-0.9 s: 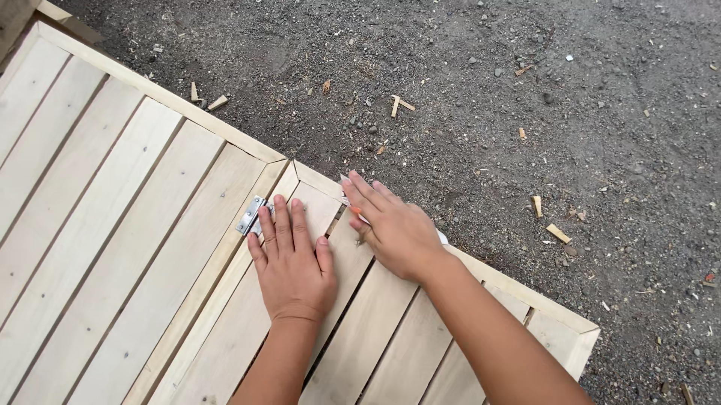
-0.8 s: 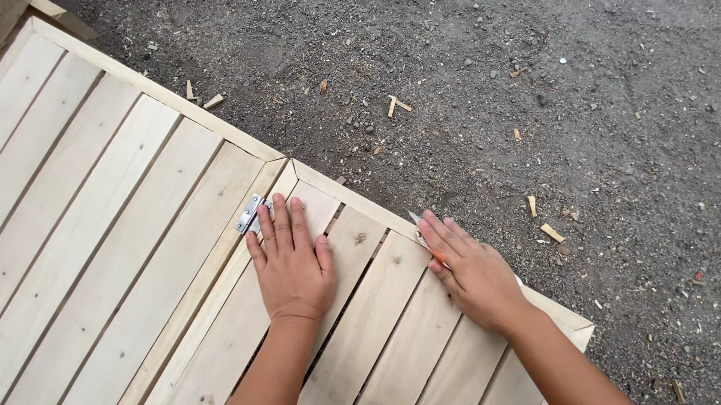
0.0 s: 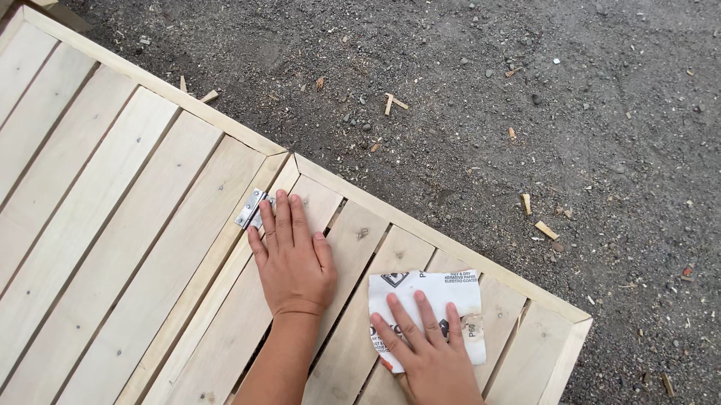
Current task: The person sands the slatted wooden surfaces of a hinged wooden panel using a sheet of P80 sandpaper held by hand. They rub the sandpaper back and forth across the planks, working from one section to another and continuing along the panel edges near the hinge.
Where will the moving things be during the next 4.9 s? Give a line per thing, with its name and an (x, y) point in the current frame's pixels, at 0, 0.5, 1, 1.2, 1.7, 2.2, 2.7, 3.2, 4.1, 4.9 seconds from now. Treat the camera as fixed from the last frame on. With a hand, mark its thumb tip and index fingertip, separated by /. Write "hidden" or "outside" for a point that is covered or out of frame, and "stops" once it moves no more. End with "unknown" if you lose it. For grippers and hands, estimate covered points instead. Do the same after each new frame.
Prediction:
white and orange sandpaper sheet: (427, 318) (421, 358) (402, 346) (389, 344) (337, 353) (323, 357) (326, 331) (337, 275) (366, 201) (353, 228)
left hand: (317, 234)/(290, 196) (319, 232)/(291, 194) (313, 254)/(292, 213) (260, 266)/(239, 225) (256, 266)/(231, 231) (246, 264)/(226, 232) (253, 268)/(229, 233) (242, 269)/(225, 231) stops
right hand: (379, 353)/(374, 304) (360, 363)/(381, 314) (334, 342)/(351, 294) (322, 351)/(337, 303) (264, 367)/(272, 314) (271, 368)/(271, 321) (268, 338)/(281, 286) (276, 277)/(297, 229) (311, 188)/(336, 149) (295, 228)/(311, 186)

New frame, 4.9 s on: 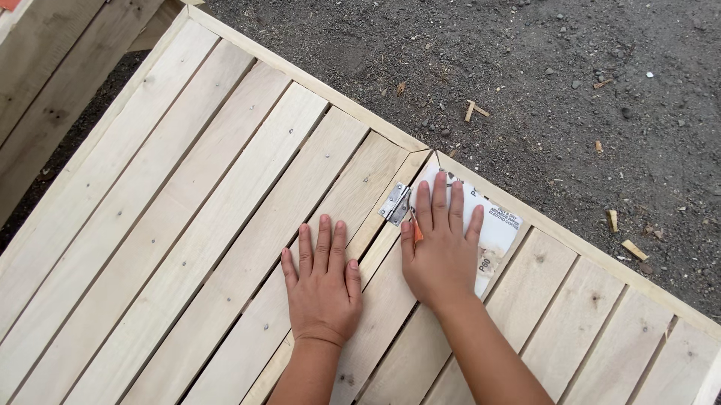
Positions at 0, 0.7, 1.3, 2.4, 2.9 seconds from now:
white and orange sandpaper sheet: (466, 227) (464, 321) (469, 324) (475, 206) (476, 179)
right hand: (405, 224)/(424, 183) (409, 325)/(424, 279) (408, 331)/(421, 282) (409, 201)/(429, 155) (420, 165)/(443, 131)

